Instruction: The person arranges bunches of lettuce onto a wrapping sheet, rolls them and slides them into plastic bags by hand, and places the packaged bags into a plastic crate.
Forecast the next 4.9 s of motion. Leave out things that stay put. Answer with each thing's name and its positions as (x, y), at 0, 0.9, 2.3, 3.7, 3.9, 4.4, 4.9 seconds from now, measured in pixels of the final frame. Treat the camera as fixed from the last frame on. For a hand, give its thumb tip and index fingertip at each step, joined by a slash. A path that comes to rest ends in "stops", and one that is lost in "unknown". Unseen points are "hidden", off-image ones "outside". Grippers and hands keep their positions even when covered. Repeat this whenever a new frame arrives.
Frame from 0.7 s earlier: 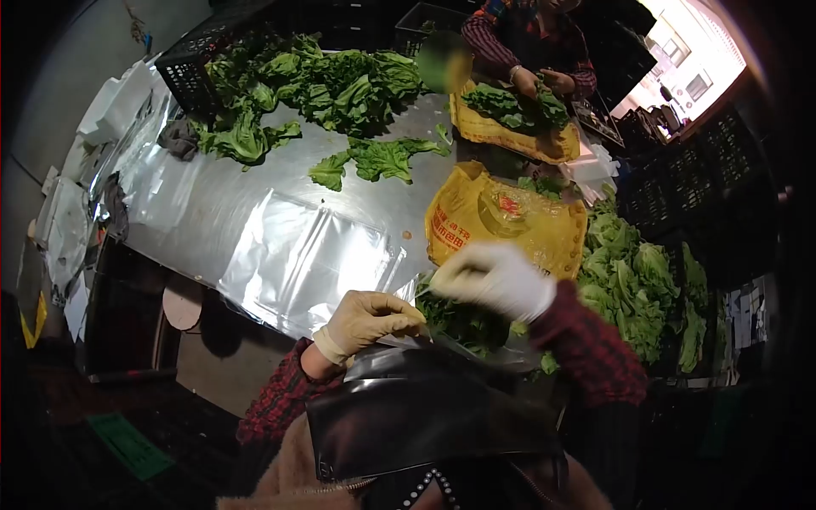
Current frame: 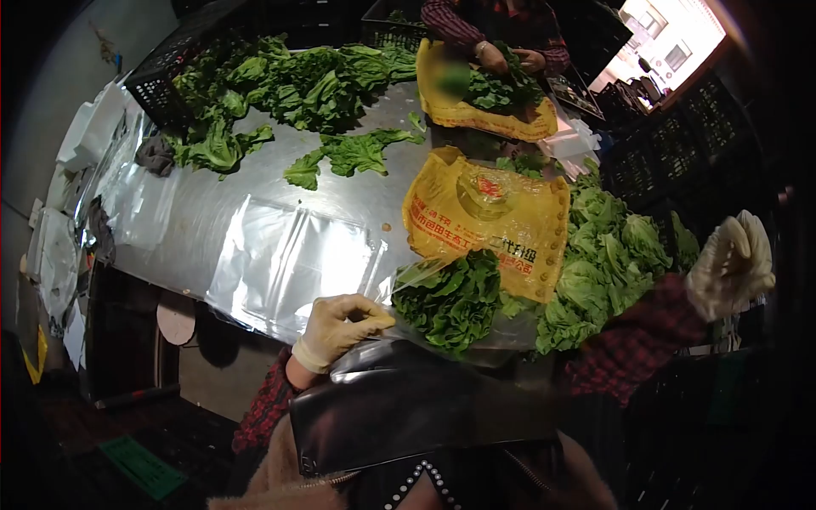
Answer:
clear plastic bag of leafy greens: (449, 303) (456, 296) (455, 288) outside outside hidden hidden
left hand: (388, 325)/(382, 320) (355, 258)/(362, 266) (416, 277)/(410, 262) outside outside outside (499, 455)/(513, 430)
right hand: (767, 264)/(755, 278) (514, 273)/(509, 272) (502, 281)/(490, 270) outside outside outside outside/(528, 497)

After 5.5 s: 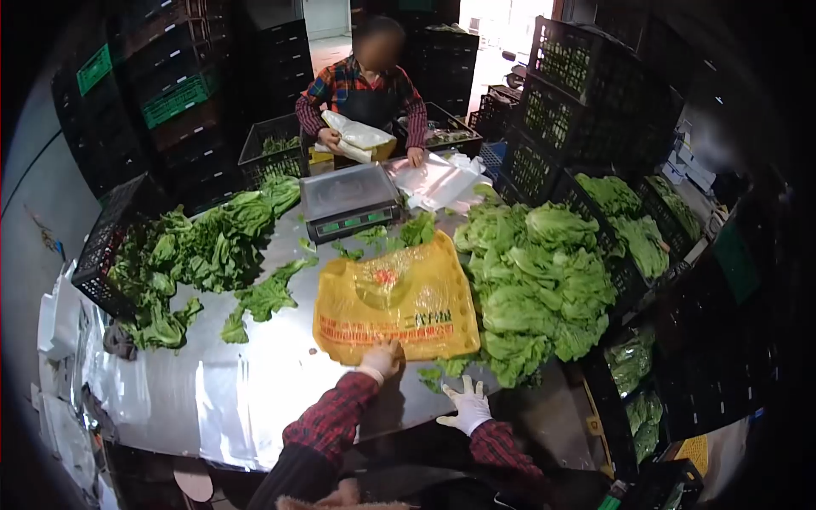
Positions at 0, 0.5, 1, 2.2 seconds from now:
yellow printed wrapping sheet: (395, 303) (371, 350) (397, 350) (394, 327)
bunch of green lettuce: (515, 335) (515, 335) (506, 333) (422, 279)
left hand: (397, 360)/(397, 343) (395, 412)/(392, 394) (399, 405)/(390, 381) (446, 301)/(439, 277)
right hand: (442, 420)/(451, 386) (415, 320)/(414, 313) (517, 274)/(520, 265) (473, 302)/(489, 261)

